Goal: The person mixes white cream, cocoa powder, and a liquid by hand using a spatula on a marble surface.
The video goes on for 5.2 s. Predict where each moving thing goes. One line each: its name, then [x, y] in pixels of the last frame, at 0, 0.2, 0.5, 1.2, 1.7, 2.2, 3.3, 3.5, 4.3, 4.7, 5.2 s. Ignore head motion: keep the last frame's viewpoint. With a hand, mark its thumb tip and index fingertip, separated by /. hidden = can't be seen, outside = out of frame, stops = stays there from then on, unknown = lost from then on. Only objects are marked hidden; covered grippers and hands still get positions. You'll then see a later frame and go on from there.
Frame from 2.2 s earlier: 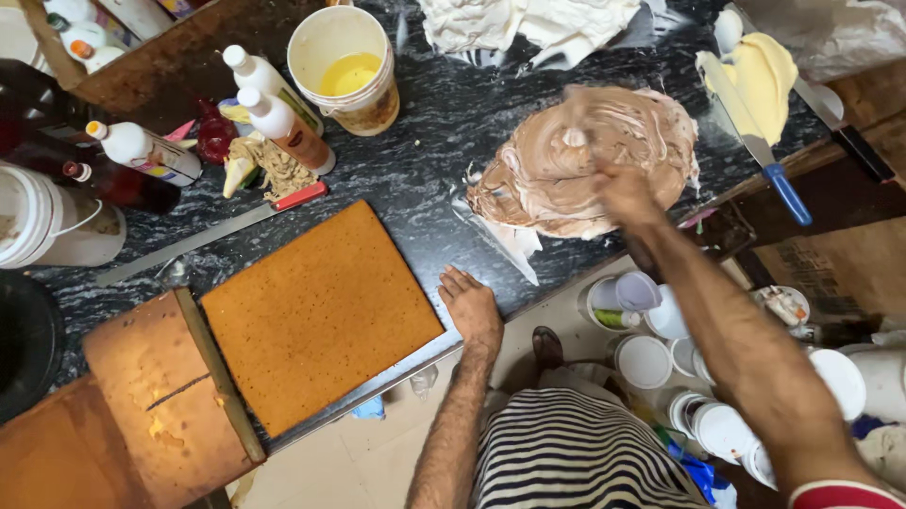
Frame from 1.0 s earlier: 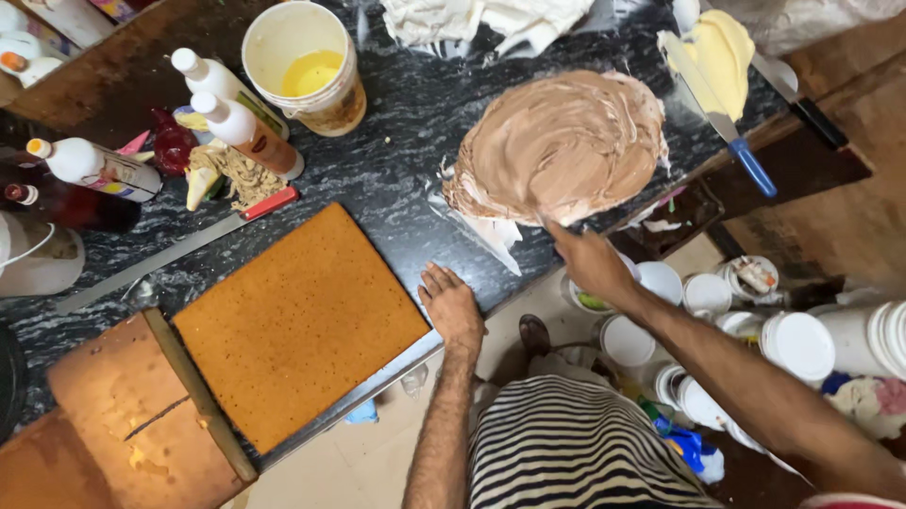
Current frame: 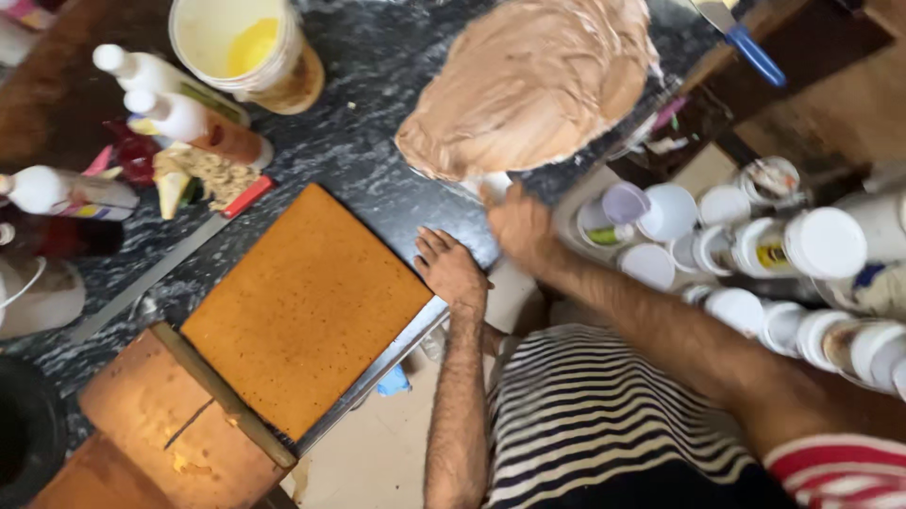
metal icing spatula: [488, 191] [555, 154] [566, 202] [596, 173] [507, 122] [678, 63] [556, 115] [620, 96] [581, 154] [514, 173] [607, 177]
left hand: [488, 287]/[436, 232] [487, 287]/[437, 233] [486, 283]/[439, 230] [463, 265]/[439, 235] [491, 283]/[436, 221] [480, 283]/[427, 223] [472, 277]/[432, 225] [479, 278]/[432, 223] [465, 256]/[433, 219] [486, 280]/[435, 222] [491, 281]/[439, 220]
right hand: [498, 209]/[503, 208] [540, 177]/[535, 166] [596, 211]/[588, 222] [612, 217]/[621, 186] [538, 167]/[524, 140] [691, 115]/[681, 101] [609, 136]/[594, 124] [662, 120]/[647, 100] [617, 181]/[590, 160] [558, 193]/[534, 170] [643, 174]/[628, 196]

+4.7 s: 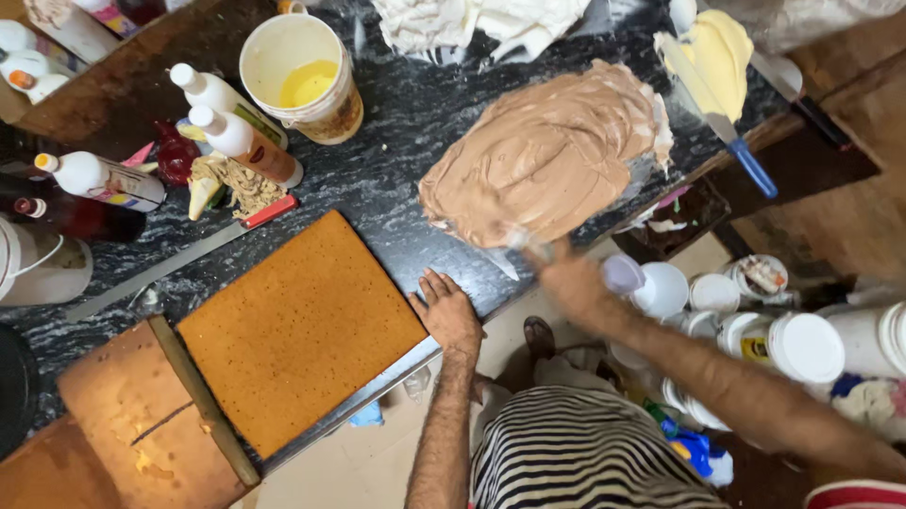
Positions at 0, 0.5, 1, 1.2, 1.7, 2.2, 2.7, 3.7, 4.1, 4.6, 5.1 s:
metal icing spatula: [518, 239] [604, 257] [676, 127] [650, 193] [495, 237] [613, 196] [623, 136] [574, 232] [533, 258] [591, 205] [672, 182]
right hand: [557, 264]/[537, 239] [637, 260]/[622, 277] [693, 161]/[694, 147] [646, 232]/[658, 205] [521, 264]/[514, 256] [655, 241]/[641, 215] [651, 161]/[646, 139] [622, 252]/[593, 231] [577, 280]/[556, 258] [598, 241]/[585, 218] [707, 207]/[694, 191]

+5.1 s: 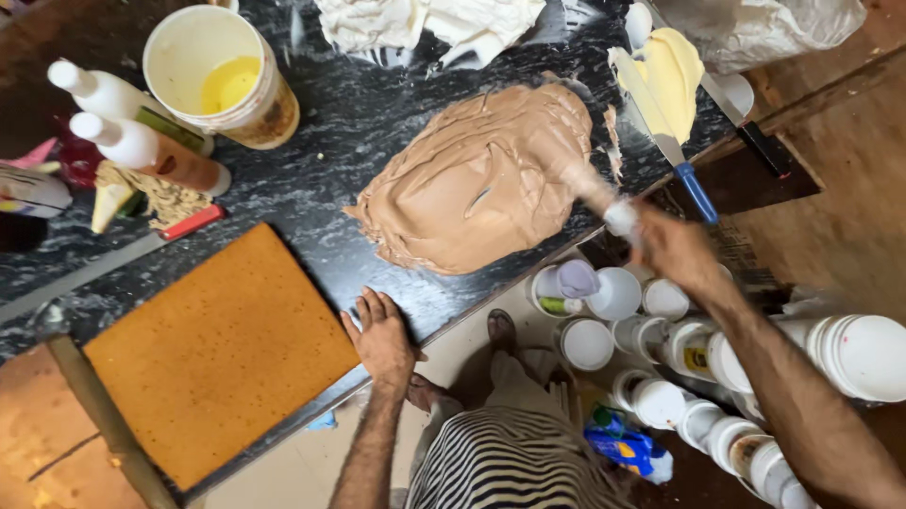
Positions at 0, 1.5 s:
metal icing spatula: [609, 206] [573, 182]
left hand: [417, 361]/[378, 295] [413, 309]/[383, 272]
right hand: [640, 234]/[630, 217] [589, 216]/[587, 221]

